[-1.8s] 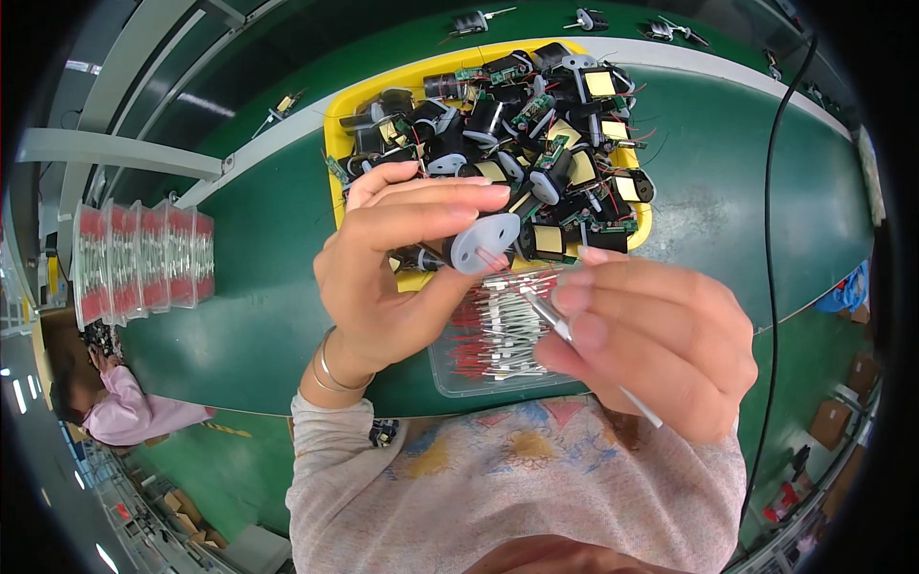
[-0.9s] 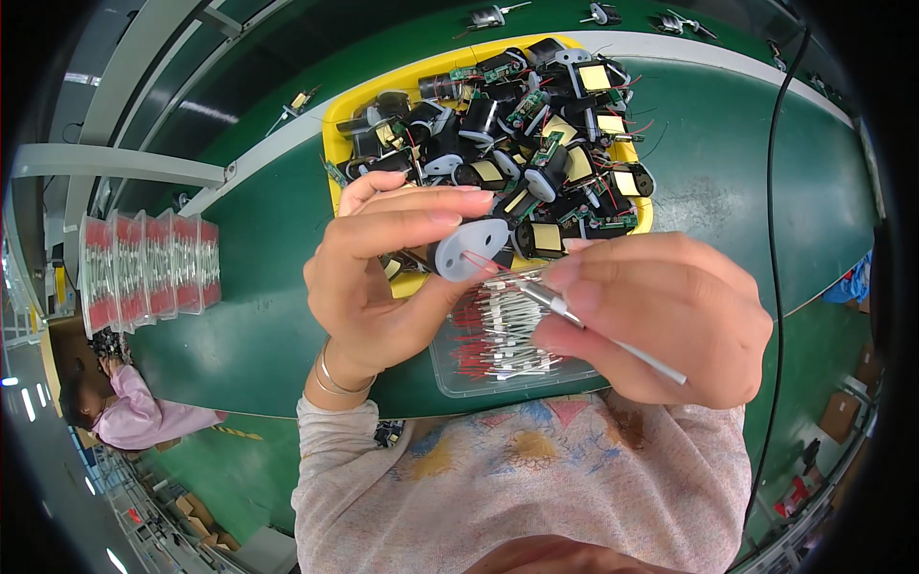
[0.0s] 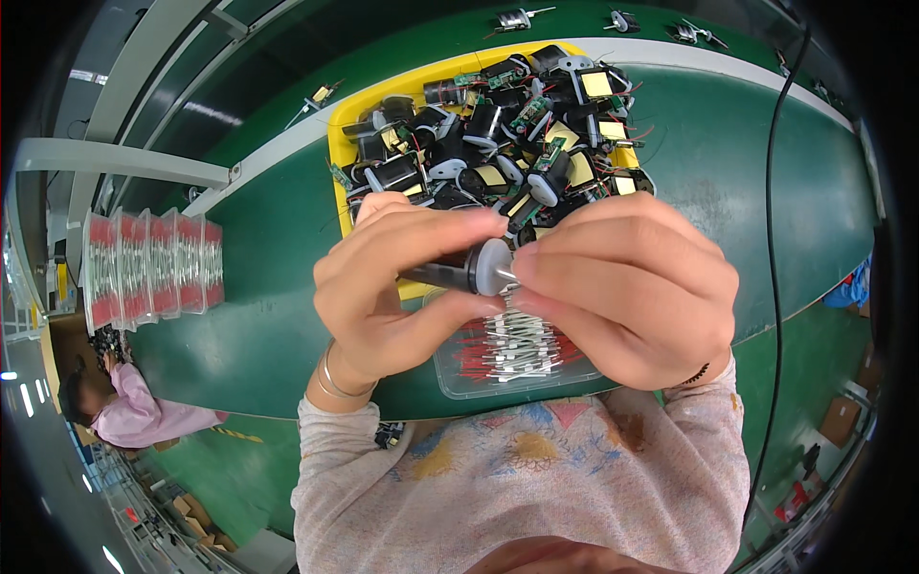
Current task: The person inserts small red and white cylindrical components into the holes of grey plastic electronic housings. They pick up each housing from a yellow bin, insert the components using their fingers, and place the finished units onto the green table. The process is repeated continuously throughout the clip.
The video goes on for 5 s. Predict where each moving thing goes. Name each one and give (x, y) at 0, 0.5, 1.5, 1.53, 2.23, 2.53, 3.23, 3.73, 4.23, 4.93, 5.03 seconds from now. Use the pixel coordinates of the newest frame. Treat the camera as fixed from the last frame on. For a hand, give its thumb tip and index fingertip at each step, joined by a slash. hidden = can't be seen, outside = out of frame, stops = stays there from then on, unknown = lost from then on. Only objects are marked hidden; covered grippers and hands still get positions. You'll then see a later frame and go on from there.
black housing with grey cap: (471, 268) (472, 292) (447, 143) (450, 121) hidden hidden (402, 70) stops
white rod with red wires: (511, 278) (500, 295) (479, 78) (485, 60) hidden hidden (420, 53) stops
black housing with grey cap: hidden hidden hidden hidden (491, 91) (469, 115) (420, 221) (455, 261) (464, 266) (461, 237) (463, 240)
white rod with red wires: hidden hidden hidden hidden hidden hidden (559, 293) (547, 200) (549, 195) (689, 233) (647, 287)
left hand: (495, 293)/(467, 223) (487, 313)/(466, 287) (443, 144)/(432, 131) (444, 121)/(435, 106) (485, 140)/(508, 96) (490, 133)/(476, 108) (434, 272)/(378, 185) (478, 345)/(492, 251) (493, 328)/(502, 252) (499, 302)/(481, 206) (498, 301)/(465, 207)
right hand: (532, 295)/(539, 267) (550, 309)/(533, 285) (515, 82)/(499, 41) (558, 54)/(540, 2) (623, 210)/(602, 185) (541, 338)/(536, 324) (536, 319)/(537, 298) (544, 202)/(533, 124) (532, 218)/(515, 200) (655, 243)/(693, 204) (593, 283)/(656, 261)

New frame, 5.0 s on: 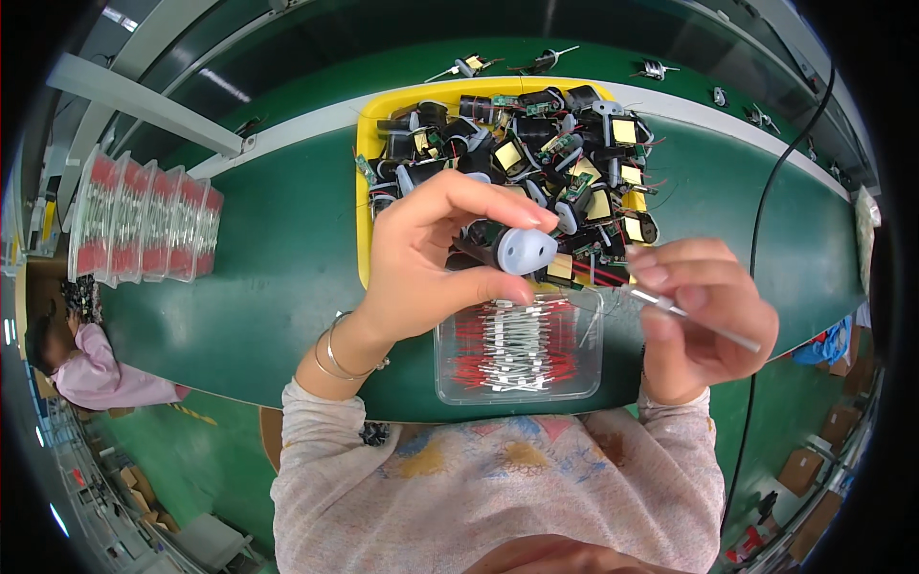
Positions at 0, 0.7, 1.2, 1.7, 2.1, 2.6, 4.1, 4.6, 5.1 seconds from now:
black housing with grey cap: (511, 248) (514, 275) (508, 274) (505, 272) (506, 273) (503, 275) (510, 268) (508, 264) (503, 202)
white rod with red wires: (675, 309) (633, 338) (611, 347) (593, 351) (602, 348) (586, 348) (549, 267) (543, 255) (552, 141)
left hand: (532, 310)/(521, 218) (529, 333)/(521, 243) (527, 328)/(516, 245) (527, 327)/(506, 243) (528, 325)/(506, 245) (527, 327)/(503, 247) (522, 298)/(503, 269) (525, 284)/(503, 261) (480, 197)/(473, 201)
right hand: (629, 302)/(686, 289) (598, 332)/(645, 324) (583, 338)/(637, 329) (573, 333)/(635, 344) (580, 340)/(636, 333) (575, 336)/(629, 342) (575, 300)/(575, 262) (556, 252)/(564, 245) (533, 178)/(535, 145)

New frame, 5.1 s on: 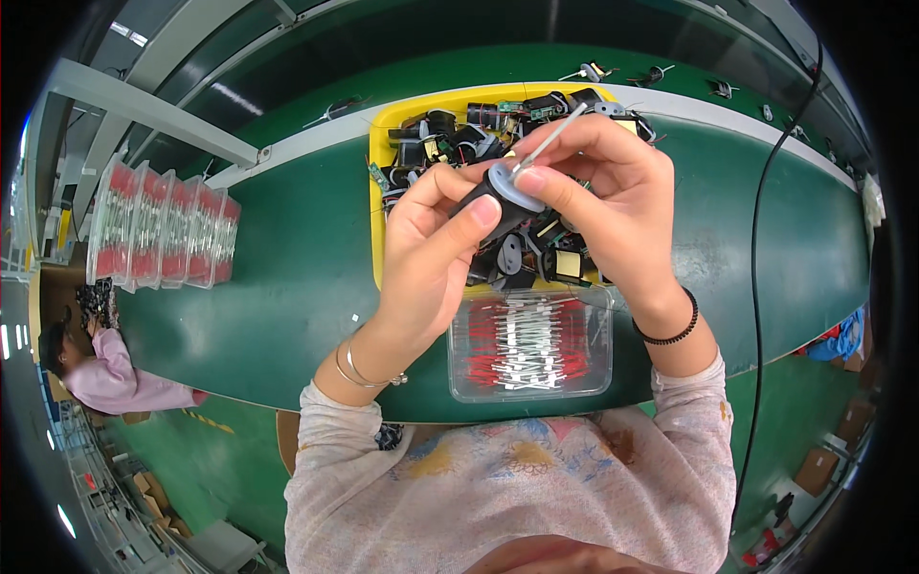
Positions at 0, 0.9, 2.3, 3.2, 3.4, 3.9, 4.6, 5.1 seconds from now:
black housing with grey cap: (501, 199) (463, 86) stops
white rod with red wires: (546, 141) (496, 84) stops
black housing with grey cap: hidden hidden (482, 213) (523, 278) (515, 272) (512, 273) (520, 272) (513, 263)
white rod with red wires: hidden hidden (622, 195) (604, 220) (609, 227) (601, 238) (647, 216) (655, 271)
left hand: (481, 196)/(475, 200) (579, 221)/(579, 170) (507, 242)/(496, 170) (539, 356)/(549, 274) (539, 357)/(544, 271) (532, 346)/(540, 270) (541, 336)/(552, 268) (549, 290)/(532, 219)
right hand: (529, 176)/(529, 145) (699, 235)/(677, 250) (620, 211)/(627, 170) (582, 221)/(603, 201) (575, 233)/(594, 206) (571, 249)/(586, 222) (625, 216)/(658, 190) (628, 284)/(673, 259)

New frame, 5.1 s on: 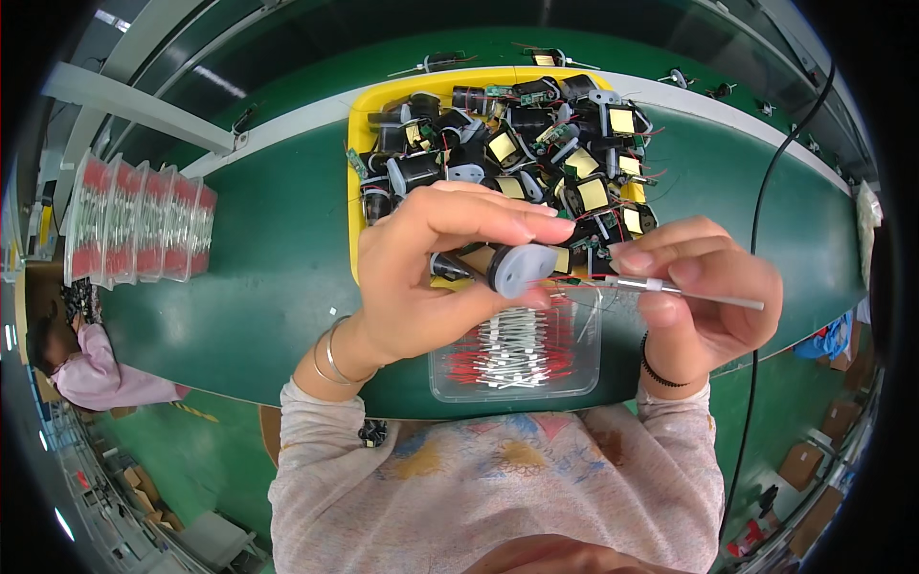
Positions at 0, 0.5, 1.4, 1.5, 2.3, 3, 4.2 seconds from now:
black housing with grey cap: (505, 268) (540, 272) (534, 273) (534, 273) (536, 271) (534, 275) (552, 294)
white rod with red wires: (666, 288) (761, 277) (727, 331) (727, 332) (743, 330) (788, 316) (688, 338)
left hand: (544, 297)/(530, 221) (543, 309)/(517, 236) (529, 305)/(483, 232) (530, 304)/(483, 232) (533, 298)/(485, 229) (530, 299)/(485, 236) (524, 293)/(508, 244)
right hand: (636, 302)/(686, 276) (636, 296)/(690, 274) (567, 354)/(648, 346) (567, 354)/(648, 346) (567, 343)/(644, 328) (589, 313)/(644, 295) (561, 327)/(595, 321)

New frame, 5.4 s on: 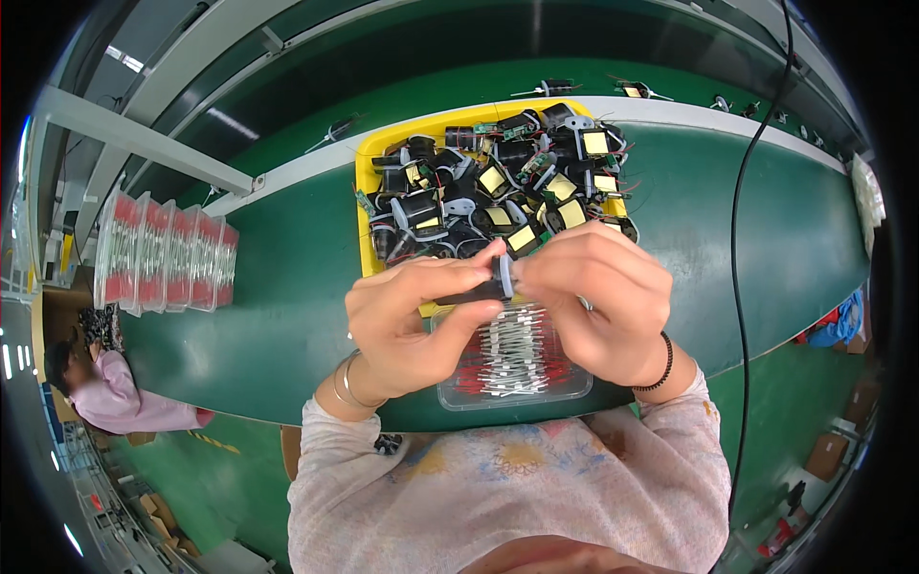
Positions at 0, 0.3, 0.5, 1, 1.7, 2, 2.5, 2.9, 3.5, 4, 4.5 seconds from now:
black housing with grey cap: (484, 283) (457, 209) (460, 210) (429, 75) (431, 92) stops
white rod with red wires: (517, 277) (496, 157) (498, 160) (456, 57) (455, 80) stops
black housing with grey cap: hidden hidden hidden hidden (498, 139) (444, 174) (471, 245) (513, 271) (499, 234) (497, 239) (497, 242)
white rod with red wires: hidden hidden hidden hidden hidden (532, 330) (587, 186) (579, 206) (613, 249) (610, 239) (599, 259)
left hand: (494, 298)/(474, 271) (459, 218)/(441, 207) (466, 224)/(446, 210) (434, 72)/(423, 67) (512, 155)/(501, 136) (464, 187)/(456, 148) (483, 292)/(490, 217) (518, 312)/(526, 250) (505, 250)/(485, 211) (513, 255)/(492, 218) (513, 255)/(491, 217)
right hand: (539, 280)/(529, 267) (530, 189)/(537, 116) (496, 190)/(499, 164) (628, 144)/(646, 90) (521, 370)/(514, 360) (530, 338)/(521, 319) (587, 167)/(580, 151) (554, 210)/(551, 182) (581, 245)/(600, 216) (584, 235)/(596, 208) (579, 249)/(599, 220)

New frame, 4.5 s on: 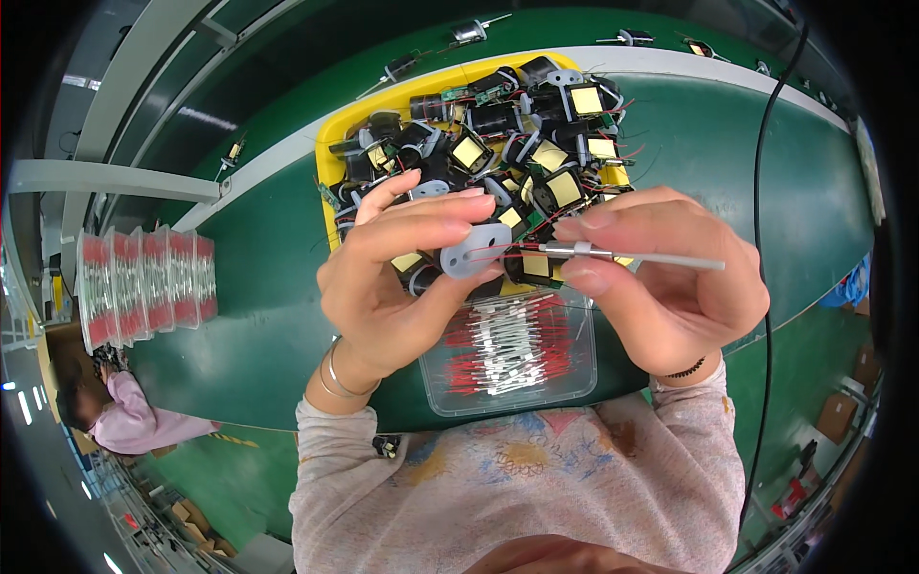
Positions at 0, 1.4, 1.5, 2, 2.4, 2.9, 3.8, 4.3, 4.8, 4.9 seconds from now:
black housing with grey cap: (468, 253) (461, 271) (465, 260) (467, 322) (465, 270) (422, 214) (386, 61) stops
white rod with red wires: (603, 254) (554, 279) (507, 259) (513, 317) (563, 229) (493, 138) (407, 43) stops
black housing with grey cap: (428, 108) (428, 108) (428, 108) (428, 108) (428, 108) (428, 108) (428, 108) (432, 98) (437, 224) (445, 246)
left hand: (494, 258)/(456, 222) (503, 319)/(437, 254) (499, 308)/(443, 248) (482, 340)/(448, 304) (497, 278)/(459, 261) (445, 223)/(421, 211) (425, 101)/(423, 85) (439, 115)/(435, 84) (449, 263)/(460, 193) (458, 289)/(487, 213)
right hand: (577, 259)/(604, 225) (535, 278)/(535, 248) (538, 268)/(540, 249) (543, 307)/(530, 303) (524, 243)/(524, 224) (462, 173)/(463, 147) (572, 277)/(574, 276) (511, 373)/(510, 363) (636, 155)/(613, 115) (629, 138)/(607, 102)

